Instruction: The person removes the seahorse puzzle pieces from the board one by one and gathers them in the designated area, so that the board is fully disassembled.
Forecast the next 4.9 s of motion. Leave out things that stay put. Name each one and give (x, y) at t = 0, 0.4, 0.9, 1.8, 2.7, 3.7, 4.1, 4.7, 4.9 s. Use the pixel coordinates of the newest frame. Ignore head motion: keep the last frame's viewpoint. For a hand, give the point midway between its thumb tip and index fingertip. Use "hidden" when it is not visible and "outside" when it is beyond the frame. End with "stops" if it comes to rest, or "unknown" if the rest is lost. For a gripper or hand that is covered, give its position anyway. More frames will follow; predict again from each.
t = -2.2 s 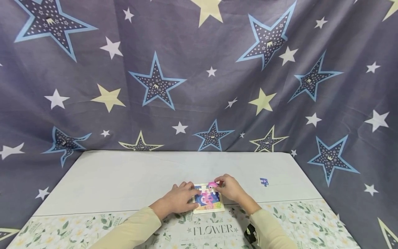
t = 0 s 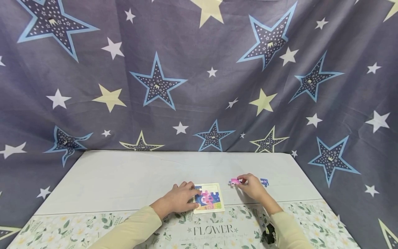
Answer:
pink seahorse head puzzle piece: (235, 181) (240, 181) (243, 181) (250, 182) (255, 183) stops
right hand: (233, 181) (237, 180) (241, 181) (248, 182) (253, 183) stops

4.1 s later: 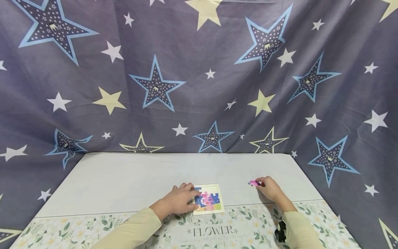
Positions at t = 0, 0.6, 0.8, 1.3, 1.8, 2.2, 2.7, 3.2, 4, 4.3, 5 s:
right hand: (252, 183) (251, 183) (251, 183) (250, 183) (252, 183) (252, 183) (247, 183) (238, 183) (223, 185) (218, 186) (209, 188)

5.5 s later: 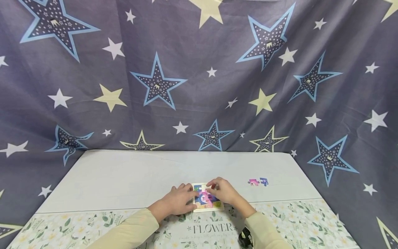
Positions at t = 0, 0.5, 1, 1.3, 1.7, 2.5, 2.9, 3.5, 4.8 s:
green and blue corner puzzle piece: (198, 187) (198, 187) (198, 187) (197, 187) (197, 187) (198, 187) (197, 187) (198, 187) (208, 184)

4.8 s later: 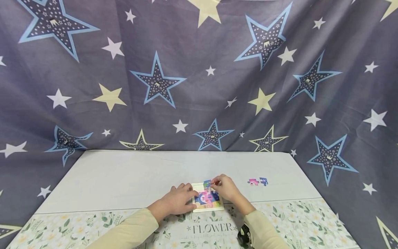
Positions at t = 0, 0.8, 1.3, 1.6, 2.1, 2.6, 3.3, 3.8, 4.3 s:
green and blue corner puzzle piece: (208, 184) (213, 182) (218, 182) (221, 182) (226, 182) (230, 181) (238, 181) stops
right hand: (207, 185) (213, 183) (218, 183) (220, 183) (225, 183) (230, 182) (237, 182) stops

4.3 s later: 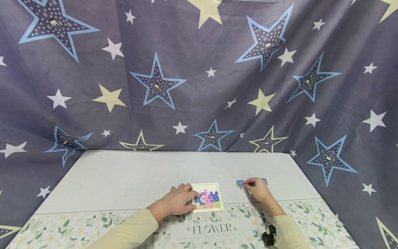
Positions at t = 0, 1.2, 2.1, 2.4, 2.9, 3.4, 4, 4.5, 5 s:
right hand: (239, 184) (240, 185) (240, 185) (240, 185) (231, 187) (222, 191) (215, 193) (212, 193) (211, 194)

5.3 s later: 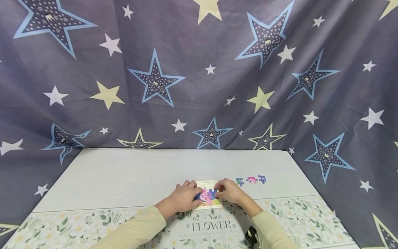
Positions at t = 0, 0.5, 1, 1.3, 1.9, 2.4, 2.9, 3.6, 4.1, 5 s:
dark blue edge puzzle piece: (213, 193) (213, 192) (213, 193) (213, 193) (214, 192) (213, 192) (213, 191) (215, 190) (219, 189) (231, 187)
right hand: (211, 191) (211, 191) (211, 191) (211, 191) (211, 191) (211, 191) (211, 190) (213, 189) (217, 188) (228, 187)

